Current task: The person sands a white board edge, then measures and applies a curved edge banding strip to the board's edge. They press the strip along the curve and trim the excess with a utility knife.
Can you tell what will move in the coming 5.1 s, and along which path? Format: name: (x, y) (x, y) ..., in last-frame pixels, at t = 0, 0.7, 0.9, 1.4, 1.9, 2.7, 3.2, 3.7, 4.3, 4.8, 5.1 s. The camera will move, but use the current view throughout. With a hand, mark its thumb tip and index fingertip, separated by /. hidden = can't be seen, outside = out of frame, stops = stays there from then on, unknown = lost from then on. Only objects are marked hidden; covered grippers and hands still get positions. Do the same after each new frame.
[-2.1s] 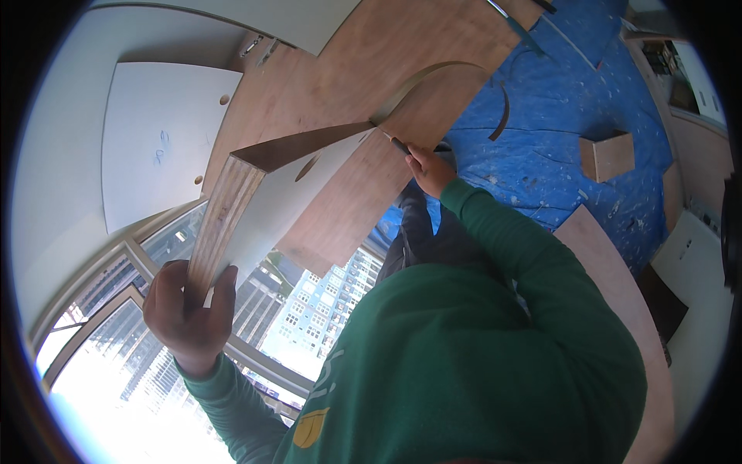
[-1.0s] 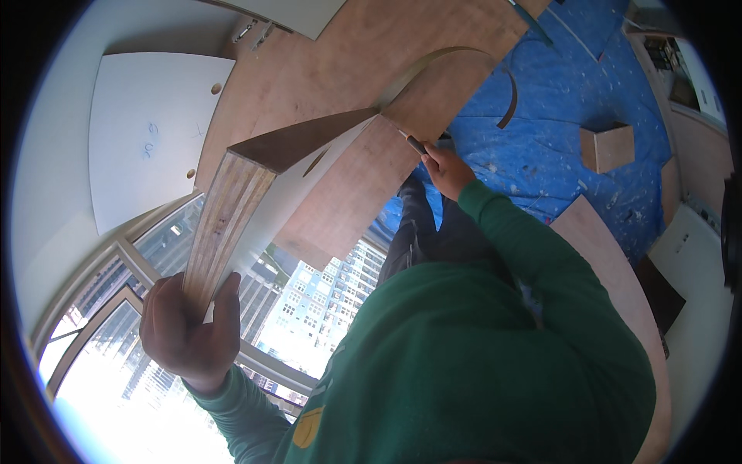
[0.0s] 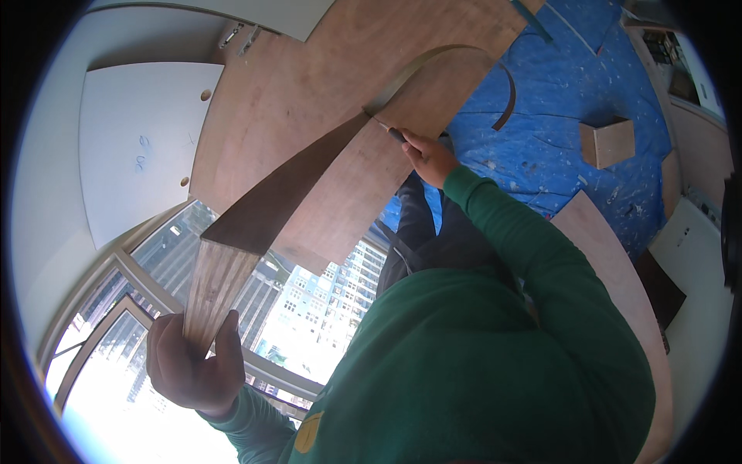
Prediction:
white plywood board: (264, 218) (275, 223) (271, 225) (259, 225) (258, 224) (273, 216) (281, 224) (275, 237) (255, 225) (258, 222) (244, 219)
black and orange utility knife: (399, 137) (410, 149) (403, 142) (400, 140) (400, 137) (416, 151) (399, 136) (410, 151) (418, 92) (392, 45) (392, 45)
left hand: (219, 313)/(186, 316) (224, 316)/(192, 317) (223, 317)/(189, 317) (220, 319)/(183, 319) (213, 317)/(181, 321) (214, 312)/(185, 309) (212, 319)/(187, 312) (210, 324)/(187, 317) (215, 312)/(181, 319) (207, 324)/(154, 290) (120, 329)/(110, 301)
right hand: (405, 145)/(400, 128) (415, 163)/(410, 143) (409, 153)/(402, 134) (407, 152)/(402, 133) (406, 148)/(400, 131) (423, 162)/(417, 146) (405, 145)/(399, 126) (415, 162)/(410, 145) (430, 109)/(431, 91) (452, 114)/(454, 107) (493, 164)/(496, 165)

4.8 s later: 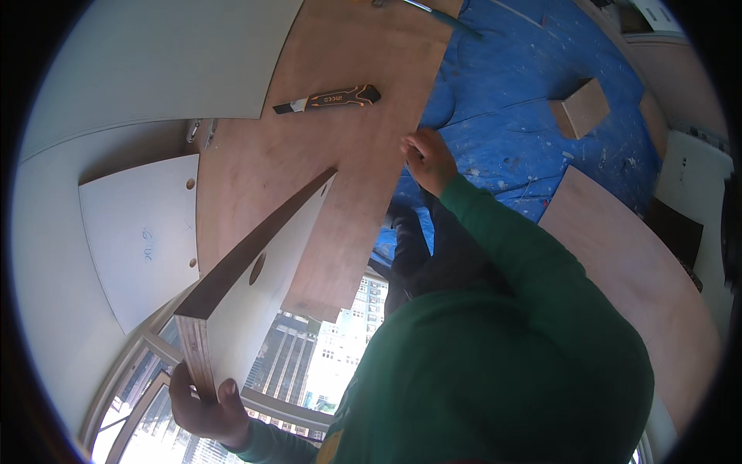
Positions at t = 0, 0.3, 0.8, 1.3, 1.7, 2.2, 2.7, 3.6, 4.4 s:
white plywood board: (249, 296) (245, 292) (260, 282) (250, 305) (243, 308) (260, 295) (251, 370) (252, 394) (252, 394)
curved brown edge banding strip: (444, 121) (444, 121) (444, 121) (433, 116) (506, 88) (627, 62) (43, 254) (90, 391) (51, 317)
left hand: (226, 379)/(182, 360) (159, 393)/(147, 374) (133, 340)/(148, 357) (119, 331)/(121, 341) (153, 403)/(149, 401) (238, 352)/(191, 351) (266, 381)/(228, 367) (163, 343)/(97, 333) (160, 449)/(182, 409)
right hand: (406, 148)/(406, 140) (468, 177)/(472, 177) (452, 143)/(451, 142) (448, 138)/(445, 137) (509, 130)/(509, 129) (601, 119)/(586, 103) (232, 117)/(187, 70) (149, 324)/(134, 309) (71, 293)/(79, 237)

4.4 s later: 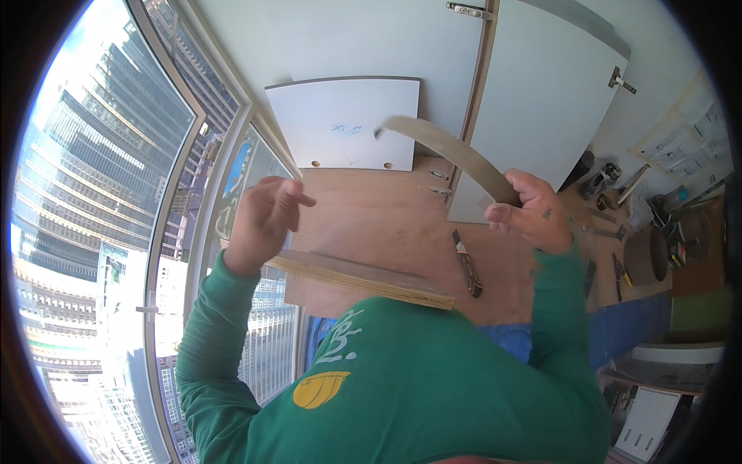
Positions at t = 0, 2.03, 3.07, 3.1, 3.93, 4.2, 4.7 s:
white plywood board: (354, 276) (354, 276) (354, 276) (354, 276) (334, 276) (346, 272) (351, 250)
curved brown edge banding strip: (458, 153) (340, 194) (428, 131) (431, 141) (451, 152) (507, 176) (478, 227)
left hand: (295, 182)/(303, 204) (172, 130)/(201, 123) (391, 233)/(391, 215) (381, 239)/(383, 223) (225, 248)/(212, 232) (216, 228)/(224, 218) (224, 207)/(226, 196)
right hand: (486, 210)/(483, 195) (463, 199)/(453, 191) (447, 143)/(438, 124) (448, 156)/(440, 137) (458, 169)/(461, 157) (496, 183)/(490, 165) (451, 245)/(456, 244)

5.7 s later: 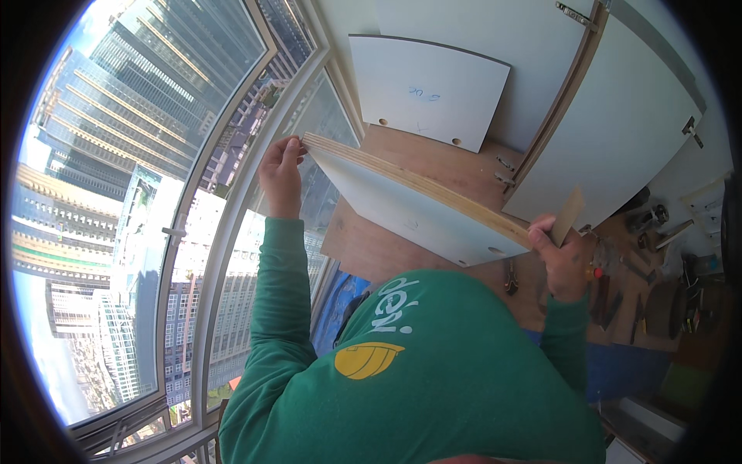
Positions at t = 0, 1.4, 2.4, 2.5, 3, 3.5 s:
curved brown edge banding strip: (565, 220) (580, 239) (576, 271) stops
left hand: (292, 142)/(296, 138) (308, 142)/(327, 136) (314, 152)/(331, 143) stops
right hand: (532, 229)/(535, 238) (550, 239)/(550, 245) (563, 253)/(560, 257) stops

